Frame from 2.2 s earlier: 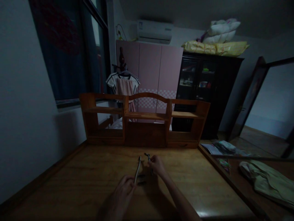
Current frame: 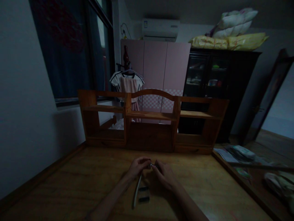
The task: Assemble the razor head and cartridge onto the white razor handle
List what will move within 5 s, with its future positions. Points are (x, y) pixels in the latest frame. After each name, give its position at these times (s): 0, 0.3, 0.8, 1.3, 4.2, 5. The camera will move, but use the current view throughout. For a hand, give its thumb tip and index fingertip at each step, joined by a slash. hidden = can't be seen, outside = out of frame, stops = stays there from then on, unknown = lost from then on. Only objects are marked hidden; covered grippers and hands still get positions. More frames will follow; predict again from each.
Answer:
black and silver razor handle: (156, 167) (154, 165) (156, 165) (159, 161) (167, 159) (162, 162)
dark razor cartridge: (150, 164) (149, 162) (150, 160) (146, 156) (143, 195) (143, 195)
right hand: (154, 167)/(155, 169) (154, 166)/(155, 169) (155, 164)/(157, 170) (158, 161)/(160, 165) (165, 159)/(165, 158) (161, 164)/(161, 162)

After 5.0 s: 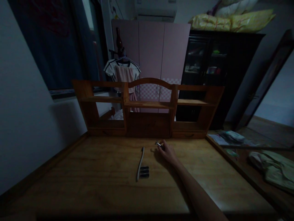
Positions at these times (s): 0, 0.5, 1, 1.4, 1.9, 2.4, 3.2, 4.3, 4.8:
white toothbrush: (140, 164) (140, 157) (140, 150) (137, 139) (143, 139) (146, 142) (145, 140) (141, 136) (147, 140)

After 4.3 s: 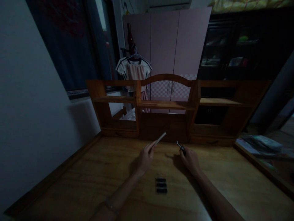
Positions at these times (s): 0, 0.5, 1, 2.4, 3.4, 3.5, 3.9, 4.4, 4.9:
white toothbrush: (157, 142) (163, 148) (165, 149) (162, 150) (164, 151) (163, 150) (168, 156) (160, 148) (168, 148)
left hand: (155, 147)/(157, 142) (162, 152)/(163, 147) (163, 153)/(164, 149) (160, 154)/(161, 150) (162, 156)/(163, 150) (161, 155)/(162, 150) (165, 160)/(167, 154) (159, 153)/(160, 148) (164, 152)/(165, 148)
right hand: (181, 151)/(180, 150) (181, 153)/(179, 152) (180, 153)/(179, 154) (179, 155)/(179, 156) (178, 155)/(178, 159) (178, 155)/(178, 160) (179, 155)/(178, 159) (179, 155)/(178, 159) (180, 153)/(181, 153)

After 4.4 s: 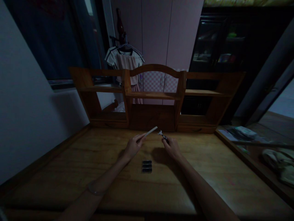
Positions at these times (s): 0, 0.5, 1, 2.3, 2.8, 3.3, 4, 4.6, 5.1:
white toothbrush: (147, 134) (154, 133) (149, 135) (149, 138) (148, 137) (146, 134) (146, 135) stops
left hand: (145, 138)/(147, 134) (150, 137)/(152, 133) (148, 137)/(149, 137) (148, 139)/(148, 140) (147, 138)/(148, 138) stops
right hand: (164, 139)/(163, 143) (166, 138)/(167, 139) (165, 140)/(165, 135) (163, 138)/(162, 137) stops

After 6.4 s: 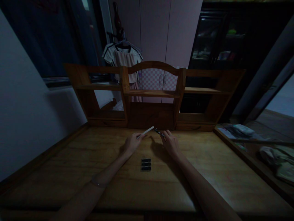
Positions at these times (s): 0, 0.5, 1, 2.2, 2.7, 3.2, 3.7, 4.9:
black and silver razor handle: (162, 134) (162, 135) (163, 135) (163, 135) (163, 135) (164, 134) (163, 134) (169, 131)
right hand: (163, 136)/(161, 134) (163, 136)/(161, 133) (163, 136)/(161, 133) (163, 135)/(161, 133) (164, 135)/(161, 133) (163, 135)/(161, 133) (164, 135)/(162, 133) (171, 129)/(167, 132)

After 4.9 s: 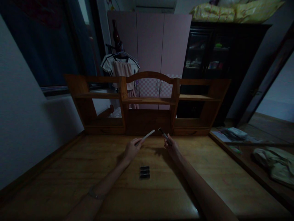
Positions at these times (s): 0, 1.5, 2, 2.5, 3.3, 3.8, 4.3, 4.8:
right hand: (168, 135)/(165, 138) (164, 139)/(165, 141) (164, 138)/(164, 141) (163, 140)/(162, 139) stops

